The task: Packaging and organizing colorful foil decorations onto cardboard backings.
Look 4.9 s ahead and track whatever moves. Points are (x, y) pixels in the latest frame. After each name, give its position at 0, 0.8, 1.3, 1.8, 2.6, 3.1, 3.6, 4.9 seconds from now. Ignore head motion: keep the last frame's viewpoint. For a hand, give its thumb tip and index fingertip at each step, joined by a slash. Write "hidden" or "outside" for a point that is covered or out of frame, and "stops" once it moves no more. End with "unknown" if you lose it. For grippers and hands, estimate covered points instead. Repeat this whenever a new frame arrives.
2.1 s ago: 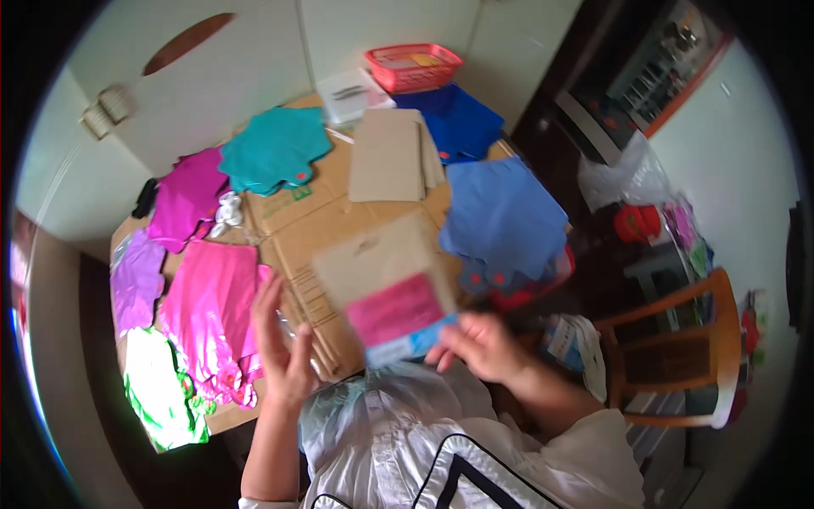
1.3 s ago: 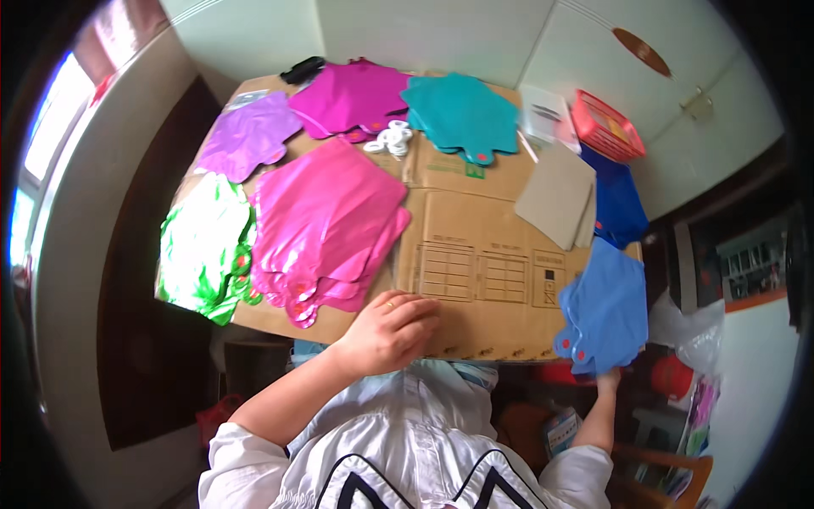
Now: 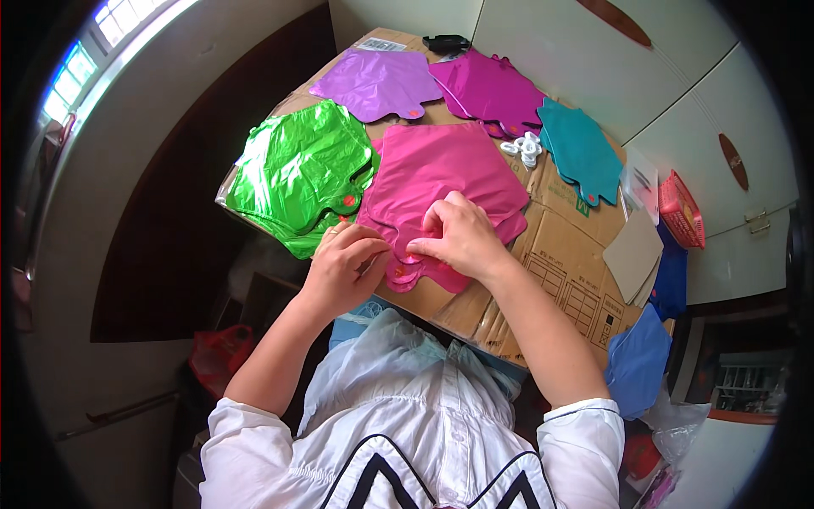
pink foil star balloon: (441, 178) (446, 167) (449, 166) (453, 166) (568, 119) (615, 253) (550, 279) (552, 272)
left hand: (383, 255)/(386, 248) (412, 220)/(401, 207) (425, 204)/(406, 209) (416, 211)/(410, 205) (414, 223)/(420, 194) (415, 221)/(414, 187) (439, 221)/(447, 199) (510, 321)/(525, 298)
right hand: (417, 239)/(436, 230) (433, 210)/(435, 216) (435, 238)/(438, 202) (442, 204)/(446, 199) (646, 117)/(642, 126) (634, 304)/(637, 299) (518, 363)/(533, 334) (562, 320)/(569, 295)

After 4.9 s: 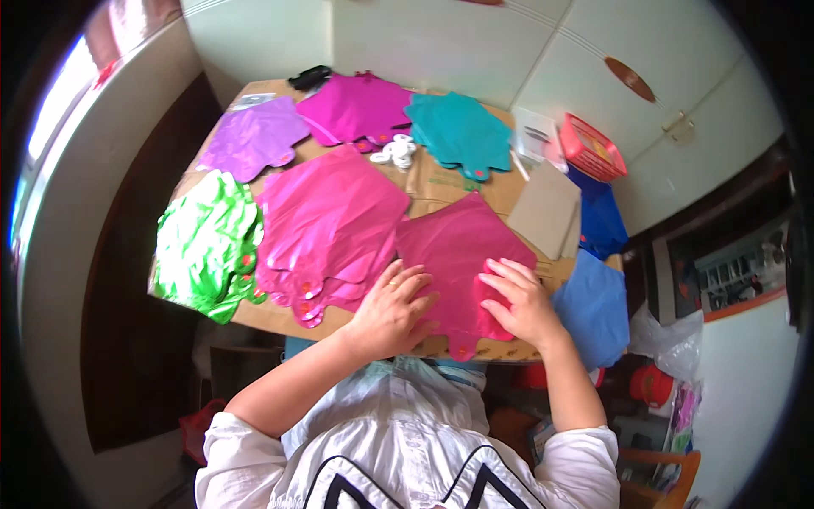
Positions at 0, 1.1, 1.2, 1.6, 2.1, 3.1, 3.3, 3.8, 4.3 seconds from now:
green foil star balloon: (206, 242) (206, 242) (206, 242) (206, 236) (208, 231) (253, 63) (333, 63) (459, 252) (462, 260)
left hand: (430, 322)/(437, 296) (247, 277)/(234, 263) (244, 280)/(233, 269) (229, 274)/(227, 272) (210, 257)/(209, 256) (242, 280)/(220, 249) (237, 283)/(218, 252) (228, 280)/(212, 249) (225, 268)/(211, 248)
right hand: (487, 303)/(486, 277) (266, 245)/(256, 231) (266, 257)/(256, 247) (263, 260)/(260, 252) (240, 262)/(242, 261) (309, 37)/(323, 35) (405, 45)/(397, 30) (481, 327)/(472, 306) (458, 358)/(470, 323)

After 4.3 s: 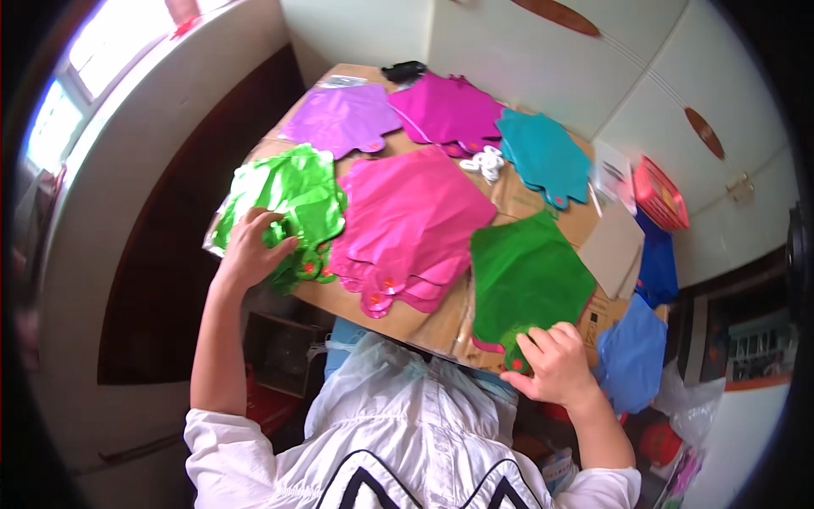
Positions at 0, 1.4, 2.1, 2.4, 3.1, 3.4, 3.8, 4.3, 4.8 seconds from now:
light purple foil star balloon: (341, 118) (341, 118) (337, 110) (342, 109) (460, 10) (453, 57) (456, 91) (462, 94) (467, 93)
magenta foil star balloon: (448, 109) (448, 109) (448, 109) (448, 109) (448, 109) (448, 109) (448, 109) (420, 104) (433, 100)
left hand: (291, 241)/(280, 218) (360, 159)/(369, 149) (364, 140)/(361, 133) (353, 149)/(358, 138) (375, 142)/(373, 134) (460, 150)/(469, 137) (461, 149)/(467, 144) (466, 140)/(464, 136) (462, 151)/(470, 146)
right hand: (507, 373)/(525, 342) (382, 140)/(374, 138) (373, 136)/(377, 135) (374, 130)/(376, 121) outside/(514, 0) (484, 97)/(474, 94) (482, 129)/(483, 120) (486, 139)/(472, 134) (470, 130)/(480, 129)

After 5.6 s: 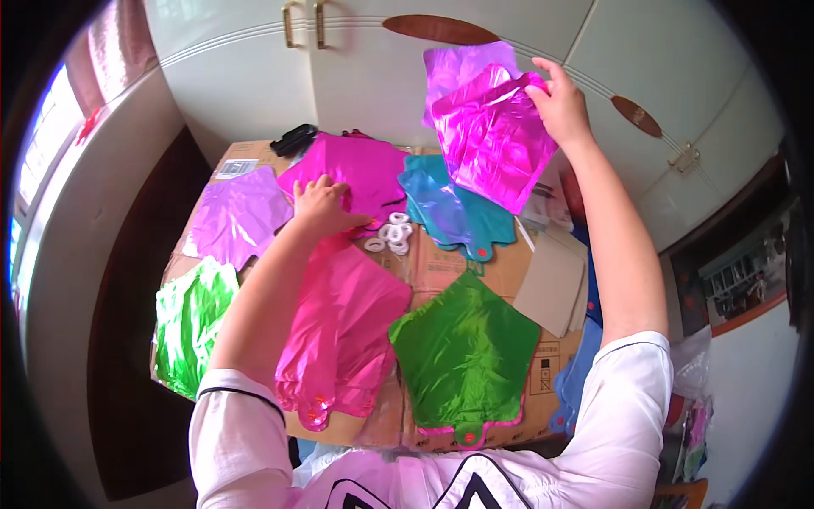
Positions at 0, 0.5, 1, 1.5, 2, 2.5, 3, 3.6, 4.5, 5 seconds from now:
light purple foil star balloon: (464, 66) (472, 165) (459, 183) (462, 184) (465, 183) (464, 179) (461, 179) (461, 177) (534, 67) (620, 114)
magenta foil star balloon: (496, 137) (547, 205) (547, 205) (553, 209) (560, 210) (551, 209) (551, 208) (550, 209) (567, 191) (618, 212)
teal foil star balloon: (458, 210) (458, 210) (445, 202) (443, 195) (442, 198) (481, 225) (459, 216) (461, 210) (542, 127) (605, 164)
left hand: (370, 223)/(346, 188) (456, 257)/(470, 239) (465, 246)/(472, 242) (468, 242)/(469, 235) (474, 235)/(468, 227) (449, 239)/(446, 204) (454, 265)/(462, 246) (471, 248)/(469, 239) (464, 241)/(470, 222) (461, 242)/(465, 217)
right hand: (527, 84)/(529, 74) (482, 210)/(483, 205) (484, 220)/(483, 219) (483, 230)/(482, 229) (485, 226)/(481, 225) (483, 221)/(481, 219) (484, 217)/(485, 220) (484, 216)/(485, 218) (590, 126)/(589, 131) (658, 145)/(656, 147)

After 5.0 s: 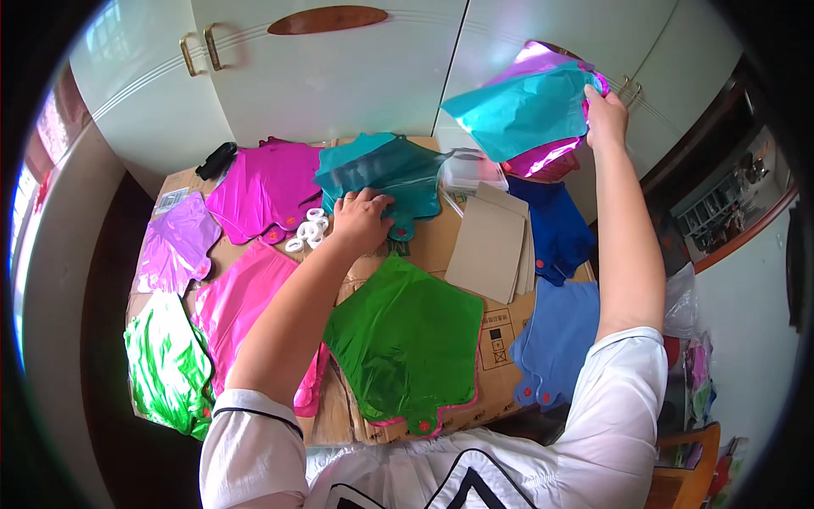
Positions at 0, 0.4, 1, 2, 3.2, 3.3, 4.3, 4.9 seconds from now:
light purple foil star balloon: (537, 59) (579, 110) (638, 220) (547, 168) (544, 198) (540, 201) (543, 209) (558, 204)
magenta foil star balloon: (544, 158) (573, 178) hidden (596, 268) (581, 217) (581, 221) (596, 252) (594, 221)
teal foil star balloon: (524, 111) (562, 134) (615, 170) (565, 213) (549, 233) (546, 239) (548, 248) (552, 234)
left hand: (389, 224)/(389, 198) (386, 222)/(379, 169) (383, 226)/(381, 184) (520, 291)/(522, 258) (526, 265)/(527, 264) stops
right hand: (585, 81)/(583, 84) (610, 97)/(606, 94) (654, 143)/(654, 138) (603, 205)/(602, 201) (570, 239)/(569, 239) (564, 242)/(563, 242) (560, 251)/(559, 255) (575, 239)/(576, 234)

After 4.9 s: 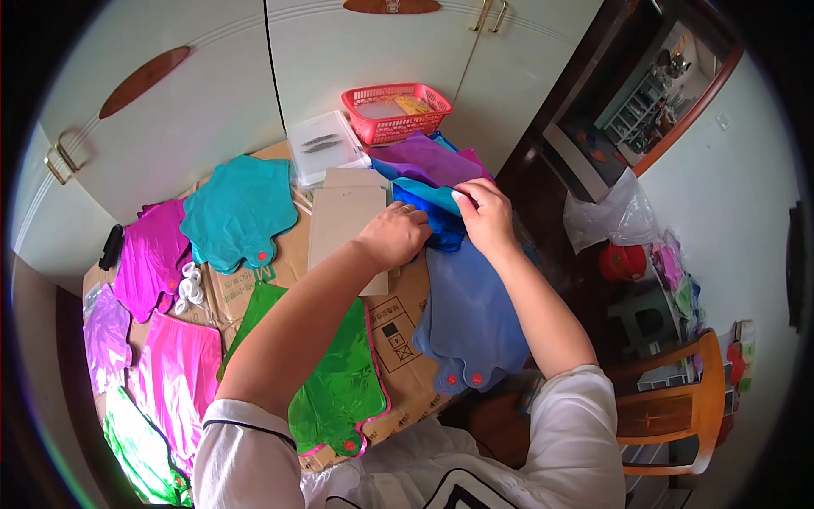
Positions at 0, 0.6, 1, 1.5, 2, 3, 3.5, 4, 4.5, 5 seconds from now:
light purple foil star balloon: (426, 159) (421, 169) (420, 166) (420, 166) (421, 167) (548, 73) (554, 170) (458, 272) (469, 276) (479, 273)
magenta foil star balloon: (476, 163) (498, 197) (496, 195) (496, 197) (497, 201) (559, 188) (550, 228) (532, 291) (544, 308) (546, 319)
teal foil star balloon: (430, 195) (440, 211) (445, 208) (443, 210) hidden hidden (527, 189) (491, 240) (502, 249) (475, 306)
dark blue foil star balloon: (439, 224) (437, 234) (436, 232) (436, 235) (444, 234) (522, 124) (551, 258) (537, 290) (543, 291) (549, 301)
left hand: (418, 240)/(422, 235) (427, 232)/(427, 232) (429, 223)/(427, 216) (425, 222)/(429, 197) (429, 212)/(438, 199) (429, 229)/(433, 215) (446, 293)/(453, 288) (458, 379)/(482, 370) (474, 366)/(478, 364) (488, 354)/(484, 345)
right hand: (459, 191)/(459, 185) (445, 212)/(443, 210) (446, 209)/(445, 210) (444, 212)/(444, 213) (443, 215)/(440, 203) (584, 124)/(586, 128) (571, 237)/(571, 226) (507, 330)/(501, 320) (511, 344)/(509, 334) (500, 358)/(502, 338)

